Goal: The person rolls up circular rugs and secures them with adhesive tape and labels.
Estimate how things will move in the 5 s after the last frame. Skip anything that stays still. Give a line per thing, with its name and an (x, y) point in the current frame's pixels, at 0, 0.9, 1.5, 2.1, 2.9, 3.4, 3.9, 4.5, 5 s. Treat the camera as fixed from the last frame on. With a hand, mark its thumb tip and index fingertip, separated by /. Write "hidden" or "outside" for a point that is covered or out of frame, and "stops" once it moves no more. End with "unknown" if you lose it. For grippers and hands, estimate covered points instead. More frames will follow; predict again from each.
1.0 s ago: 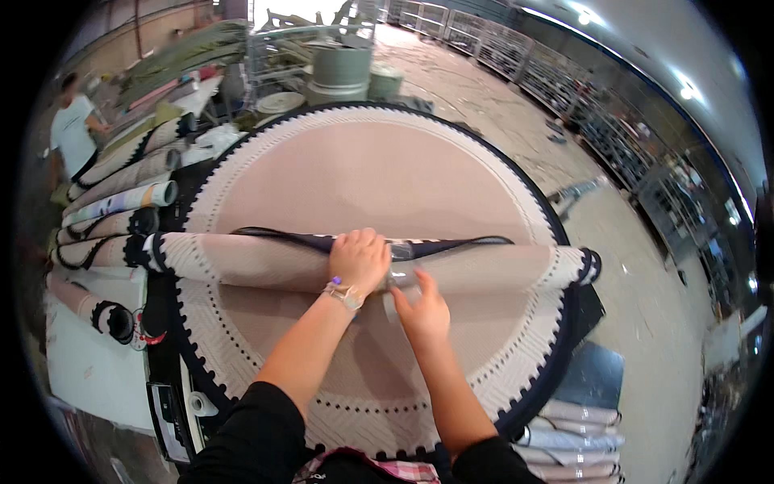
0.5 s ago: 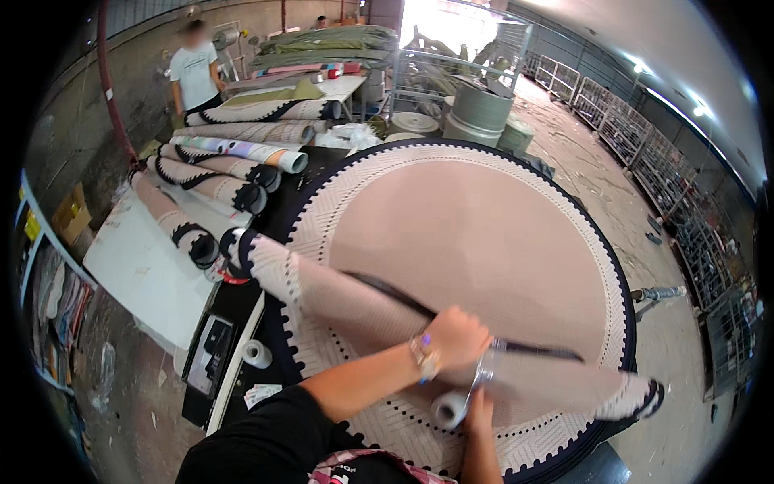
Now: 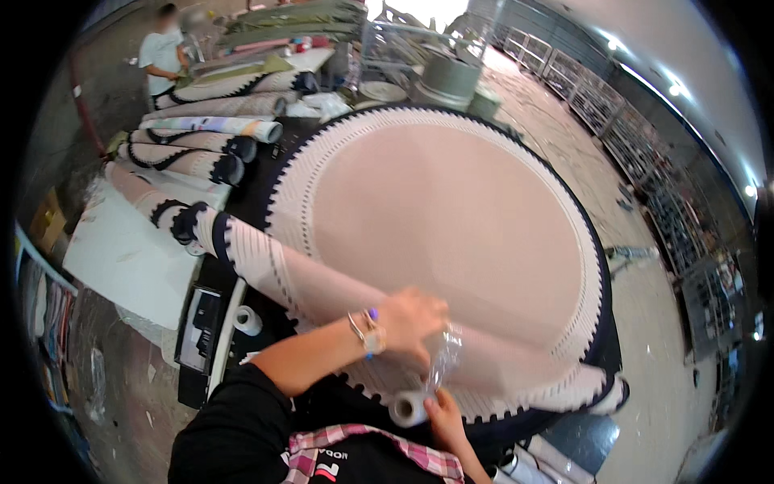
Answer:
rolled pink rug with navy trim: (399, 342) (446, 261) (406, 336) (242, 70) (204, 121) stops
roll of clear tape: (408, 409) (494, 356) (450, 288) (362, 160) (253, 374) (252, 382) stops
round pink rug with grey backing: (441, 242) (441, 242) (441, 242) (441, 242) (441, 242) (446, 243) (479, 232) (492, 273) (411, 274)
left hand: (422, 364)/(453, 317) (481, 260)/(482, 234) (429, 394)/(443, 383) (268, 300)/(271, 239) (271, 386)/(253, 355) (298, 351)/(280, 323) (312, 339)/(300, 305) (396, 416)/(408, 396) (258, 309)/(270, 303)
right hand: (422, 399)/(424, 383) (504, 344)/(494, 345) (618, 413)/(611, 405) (373, 119)/(411, 102) (511, 389)/(536, 382) (575, 390)/(565, 382) (642, 362)/(642, 353) (547, 332)/(551, 331) (419, 471)/(415, 451)

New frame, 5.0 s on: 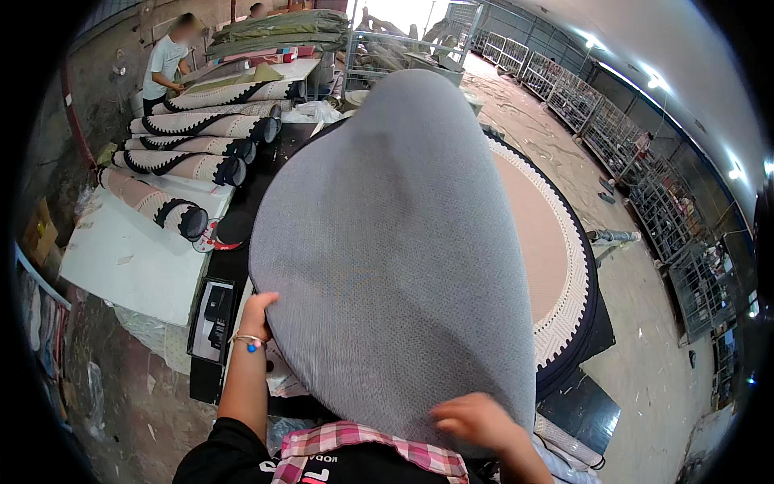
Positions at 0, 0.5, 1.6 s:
round pink rug with grey backing: (405, 266) (407, 278) (428, 257)
left hand: (275, 292)/(284, 287) (293, 328)/(287, 322) (227, 321)/(226, 321)
right hand: (442, 428)/(436, 409) (549, 418)/(536, 414) (449, 347)/(464, 332)

